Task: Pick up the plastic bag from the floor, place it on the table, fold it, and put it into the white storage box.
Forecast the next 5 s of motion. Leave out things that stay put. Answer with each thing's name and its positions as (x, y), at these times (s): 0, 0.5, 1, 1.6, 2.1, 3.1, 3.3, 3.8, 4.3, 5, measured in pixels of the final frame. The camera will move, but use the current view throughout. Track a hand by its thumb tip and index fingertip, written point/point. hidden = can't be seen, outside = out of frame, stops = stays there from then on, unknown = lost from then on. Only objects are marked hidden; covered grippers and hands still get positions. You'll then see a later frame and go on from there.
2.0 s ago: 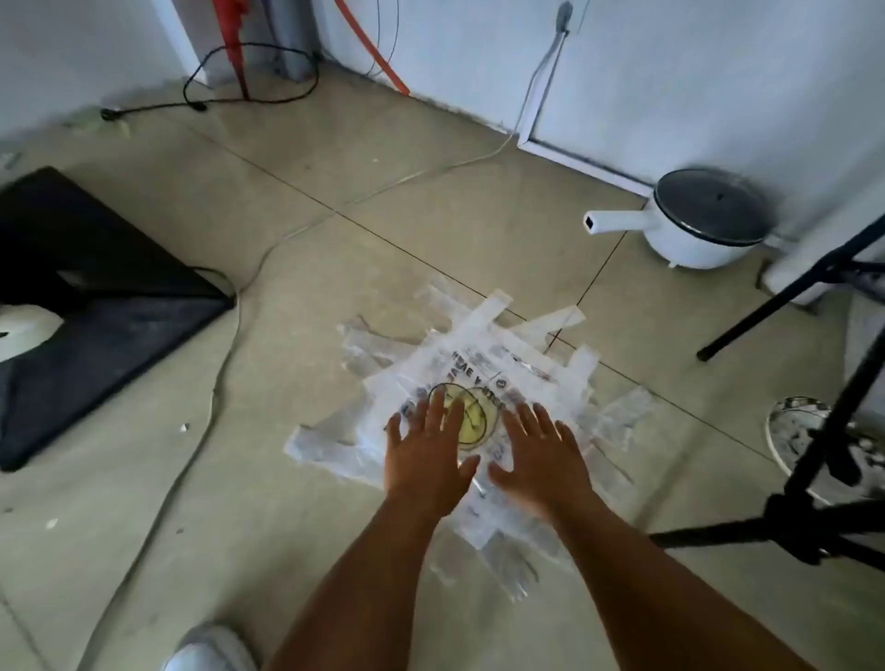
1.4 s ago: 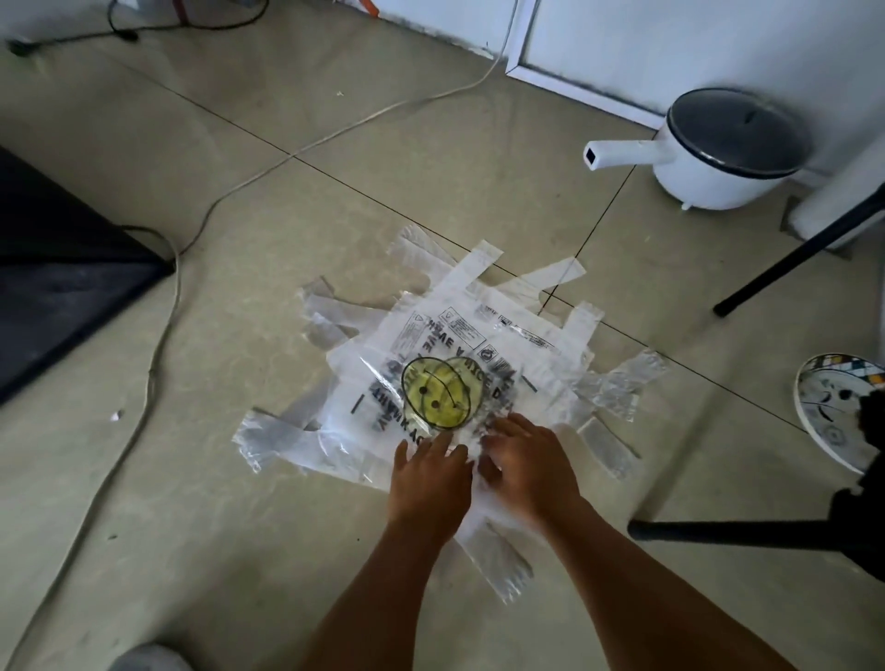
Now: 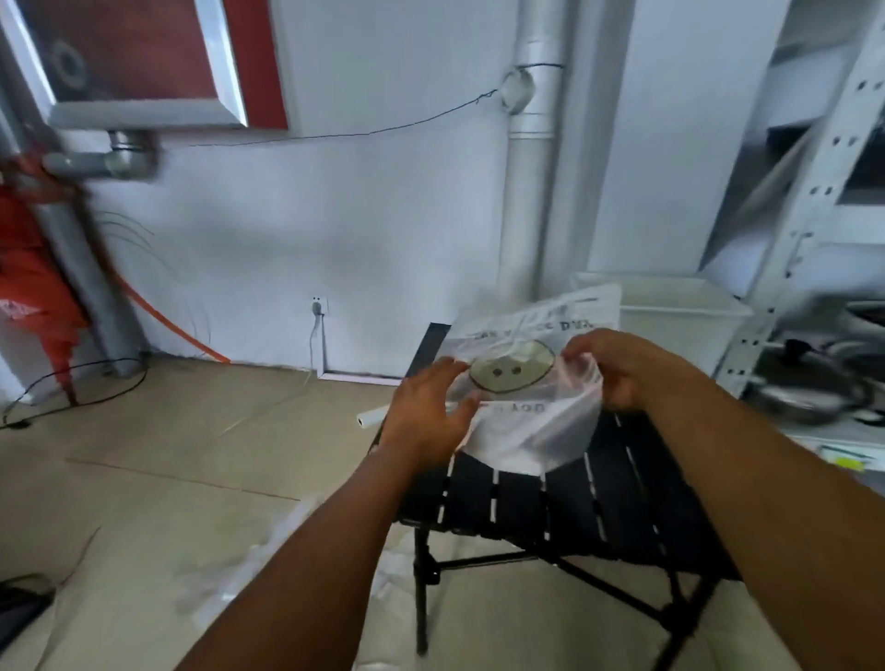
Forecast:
translucent smiley-face plastic bag: (517, 376) (618, 473) (599, 460) (592, 457) (569, 446) (553, 443) (553, 440) (560, 441) (574, 451) (563, 461)
left hand: (476, 392)/(470, 363) (568, 482)/(561, 456) (538, 460)/(531, 448) (516, 477)/(524, 444) (480, 458)/(513, 420) (486, 416)/(470, 430) (493, 416)/(478, 419) (569, 450)/(557, 409) (645, 582)/(652, 516) (618, 565)/(608, 509)
right hand: (568, 364)/(556, 361) (680, 475)/(686, 475) (679, 539)/(656, 471) (667, 500)/(640, 485) (677, 506)/(646, 417) (626, 463)/(625, 455) (622, 457)/(615, 449) (607, 454)/(605, 426) (637, 445)/(632, 422) (639, 444)/(632, 427)

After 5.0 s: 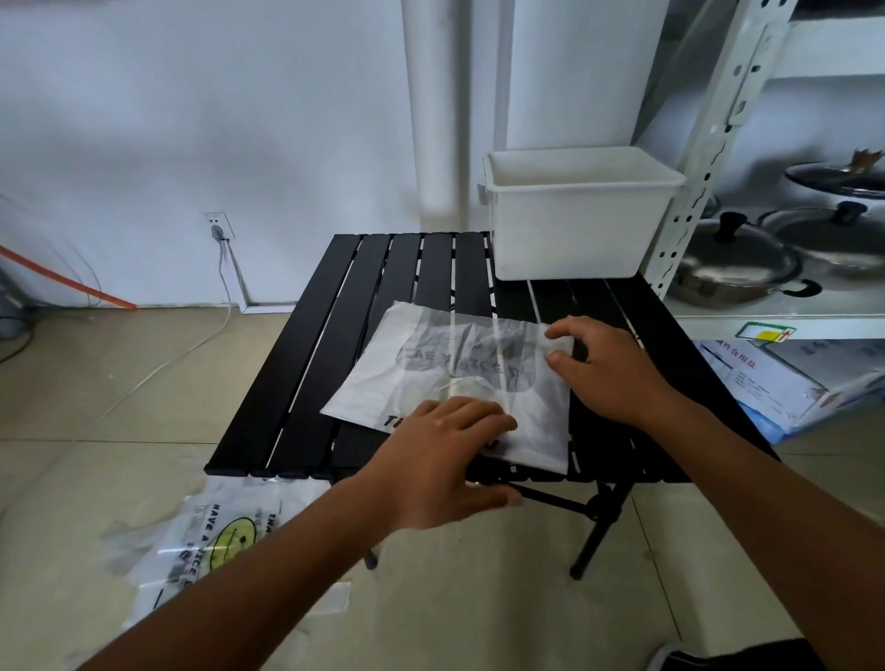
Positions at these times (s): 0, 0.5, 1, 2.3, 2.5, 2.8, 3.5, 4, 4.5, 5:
translucent smiley-face plastic bag: (459, 382) (436, 380) (410, 361) (409, 374) (416, 371) (391, 359) (417, 373) (454, 326) (571, 155) (564, 171)
left hand: (519, 487)/(513, 426) (458, 454)/(467, 442) (355, 404)/(373, 388) (341, 374)/(326, 362) (384, 372)/(375, 338) (430, 410)/(441, 374) (384, 374)/(339, 346) (403, 302)/(402, 321) (511, 139)/(500, 161) (517, 160)/(490, 158)
right hand: (548, 349)/(544, 330) (542, 361)/(535, 339) (504, 481)/(477, 345) (471, 364)/(490, 346) (475, 370)/(485, 342) (423, 373)/(415, 353) (436, 401)/(453, 352) (515, 323)/(564, 297) (626, 150)/(636, 154) (619, 162)/(637, 140)

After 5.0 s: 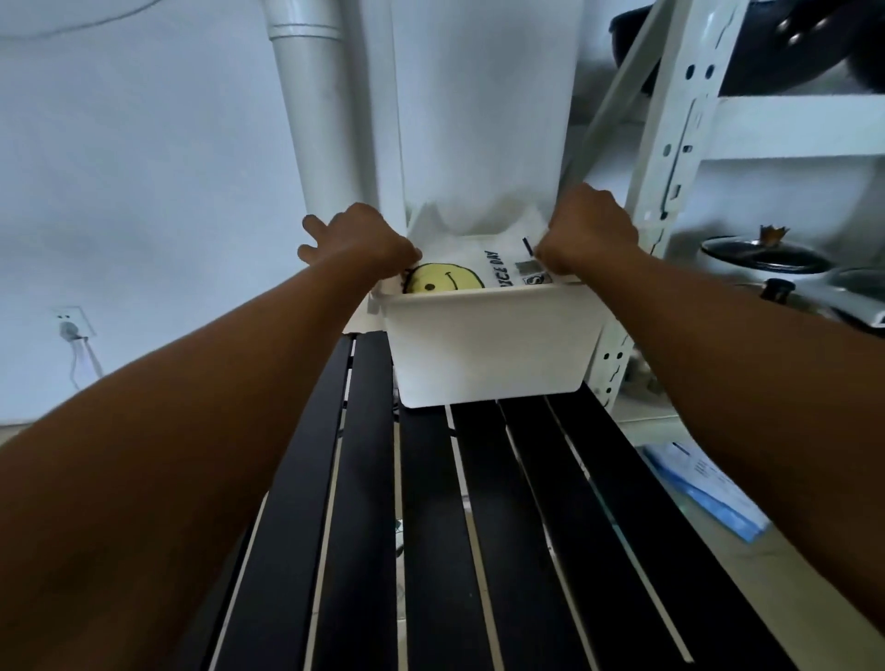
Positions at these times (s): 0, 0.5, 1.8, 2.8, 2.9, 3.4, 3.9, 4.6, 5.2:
translucent smiley-face plastic bag: outside outside outside outside outside hidden hidden (377, 531) outside
left hand: (417, 252)/(383, 249) (398, 291)/(357, 231) outside outside outside outside outside (226, 357)/(225, 378) outside/(54, 668)
right hand: (542, 252)/(560, 226) (427, 307)/(459, 252) outside outside outside outside outside (465, 339)/(468, 343) (465, 640)/(418, 599)

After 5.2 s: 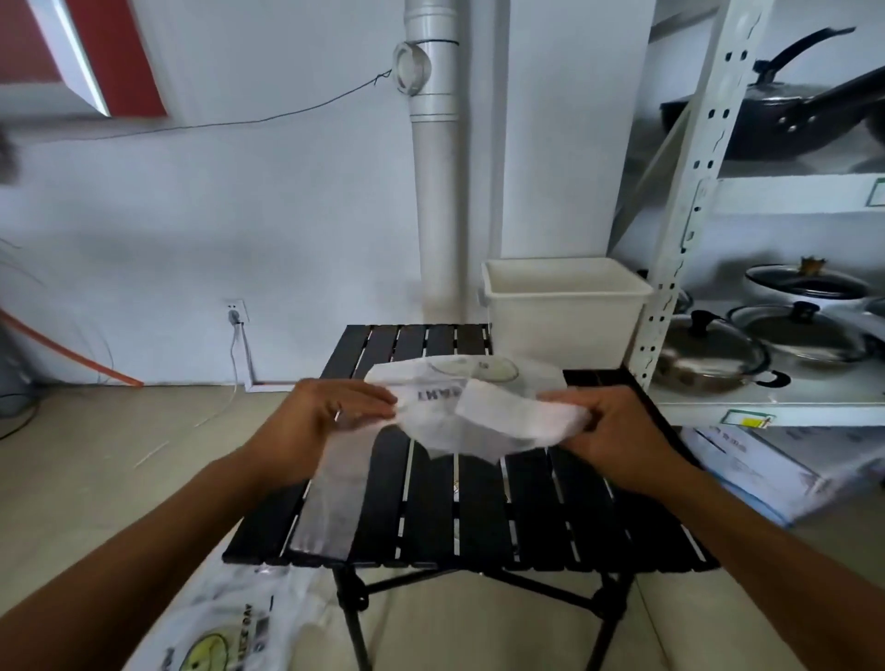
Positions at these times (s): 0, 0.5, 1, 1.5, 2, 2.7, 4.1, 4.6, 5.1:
translucent smiley-face plastic bag: (467, 390) (460, 459) (448, 446) (442, 442) (433, 441) (447, 440) (433, 461) (438, 472) (430, 459)
left hand: (391, 426)/(402, 411) (332, 497)/(384, 490) (365, 429)/(364, 456) (365, 426)/(351, 442) (485, 500)/(471, 449) (506, 494)/(507, 495) (387, 463)/(394, 473) (378, 461)/(365, 443) (457, 486)/(447, 445)
right hand: (548, 439)/(534, 403) (549, 556)/(532, 538) (515, 428)/(507, 406) (507, 439)/(527, 416) (489, 436)/(492, 406) (531, 509)/(532, 453) (500, 474)/(498, 476) (495, 484)/(504, 455) (465, 461)/(460, 427)

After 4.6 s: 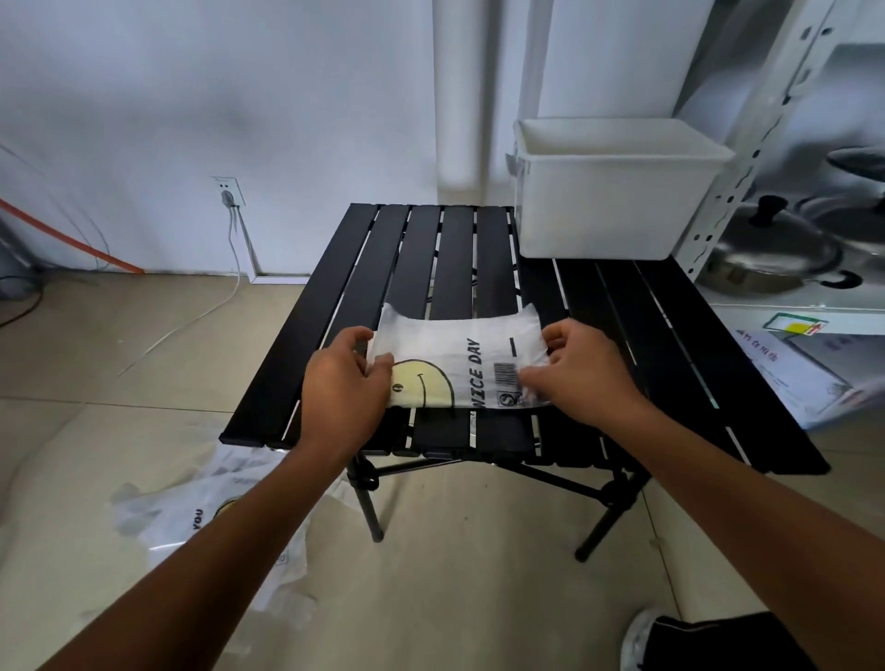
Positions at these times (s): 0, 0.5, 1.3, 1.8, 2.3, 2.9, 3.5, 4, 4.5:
translucent smiley-face plastic bag: (454, 362) (446, 347) (459, 365) (471, 360) (523, 272) (609, 106) hidden hidden hidden
left hand: (386, 349)/(371, 329) (476, 377)/(465, 335) (408, 343)/(380, 349) (427, 339)/(404, 350) (458, 272)/(466, 261) (549, 98)/(547, 103) (555, 117)/(519, 72) (324, 195)/(283, 109) (30, 352)/outside
right hand: (518, 378)/(529, 347) (486, 351)/(481, 315) (491, 374)/(512, 326) (506, 372)/(528, 326) (586, 285)/(582, 291) (675, 98)/(703, 83) (651, 114)/(679, 93) (327, 215)/(345, 137) (34, 369)/(51, 265)

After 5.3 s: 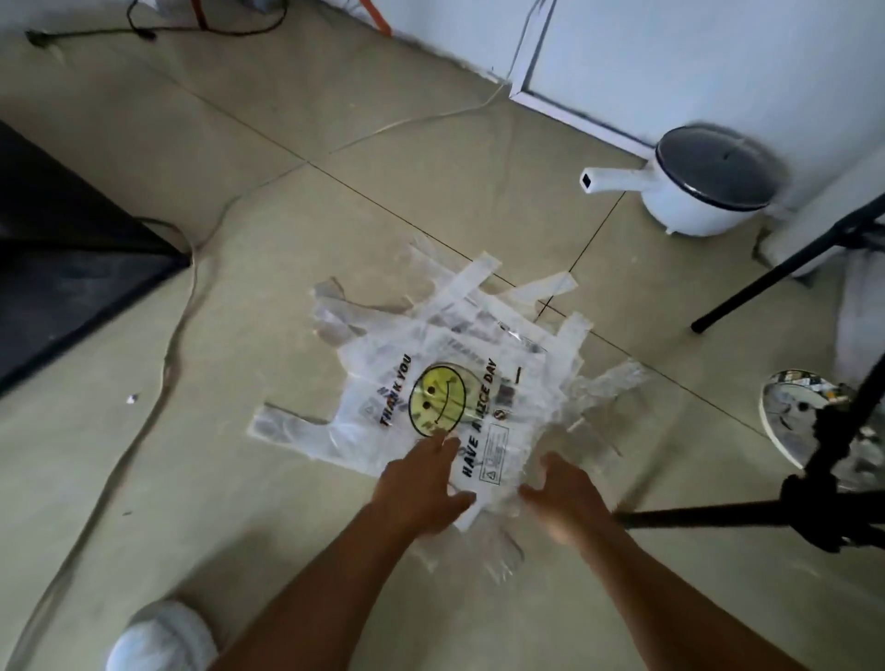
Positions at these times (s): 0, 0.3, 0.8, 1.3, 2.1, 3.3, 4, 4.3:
translucent smiley-face plastic bag: (438, 400) (439, 404) (513, 350) outside outside outside outside outside
left hand: (476, 490)/(457, 426) (487, 513)/(467, 444) (516, 425)/(511, 421) unknown
right hand: (517, 487)/(533, 471) (521, 491)/(525, 481) (494, 354)/(525, 343) unknown

